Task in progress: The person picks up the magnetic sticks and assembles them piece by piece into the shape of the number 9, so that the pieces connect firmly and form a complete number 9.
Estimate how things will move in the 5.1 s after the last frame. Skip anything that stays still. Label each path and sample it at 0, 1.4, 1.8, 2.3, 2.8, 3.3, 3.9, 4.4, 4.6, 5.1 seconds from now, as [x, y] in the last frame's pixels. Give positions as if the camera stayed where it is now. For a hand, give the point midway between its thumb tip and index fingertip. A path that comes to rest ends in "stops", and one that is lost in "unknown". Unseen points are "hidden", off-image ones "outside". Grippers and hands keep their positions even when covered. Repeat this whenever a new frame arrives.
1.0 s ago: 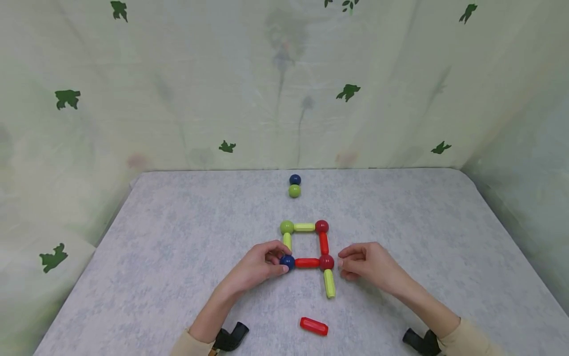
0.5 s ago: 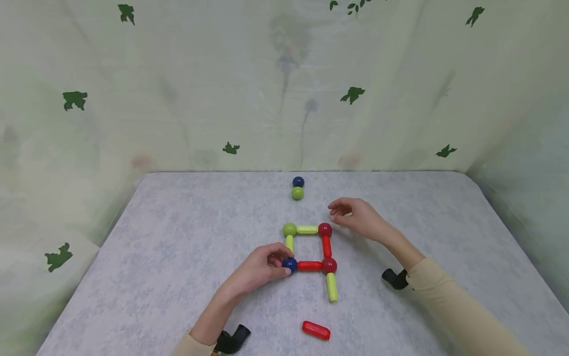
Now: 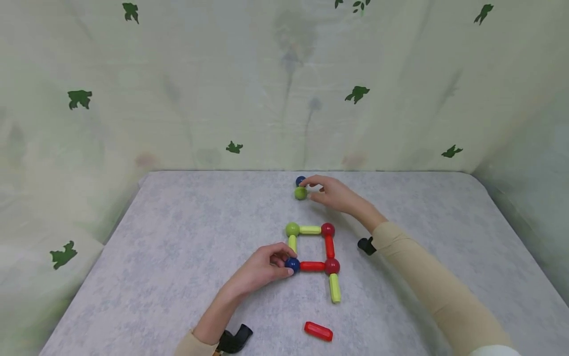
green magnetic ball: [300, 194] [332, 207] [346, 245] [351, 305] [342, 316] stops
red magnetic stick: [318, 331] [318, 331] [318, 331] [318, 331] [318, 331] [318, 331] [318, 331] [318, 331] [318, 331] [313, 320]
left hand: [288, 264] [288, 264] [287, 264] [288, 264] [287, 264] [288, 264] [285, 261] [309, 313] [310, 333] [304, 325]
right hand: [296, 192] [323, 207] [337, 246] [339, 307] [326, 317] [325, 313] unknown

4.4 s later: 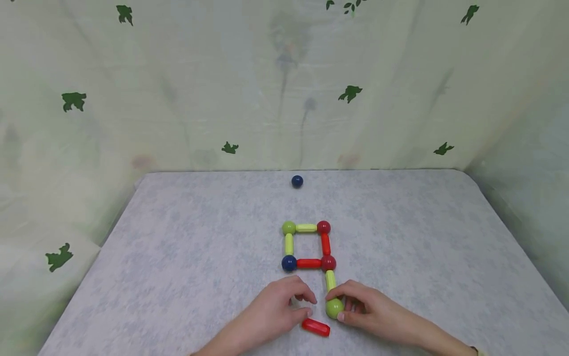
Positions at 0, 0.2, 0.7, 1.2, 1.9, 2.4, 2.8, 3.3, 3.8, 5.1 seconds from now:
red magnetic stick: [316, 327] [316, 327] [310, 316] [312, 309] stops
dark blue magnetic ball: [297, 181] [297, 181] [297, 181] [297, 181] [297, 181] [297, 181] [295, 181] [281, 187] [279, 239] [291, 308]
left hand: [306, 309] [307, 329] [301, 322] [303, 314] [282, 215] [287, 181] [290, 180] [275, 187] [273, 242] [287, 308]

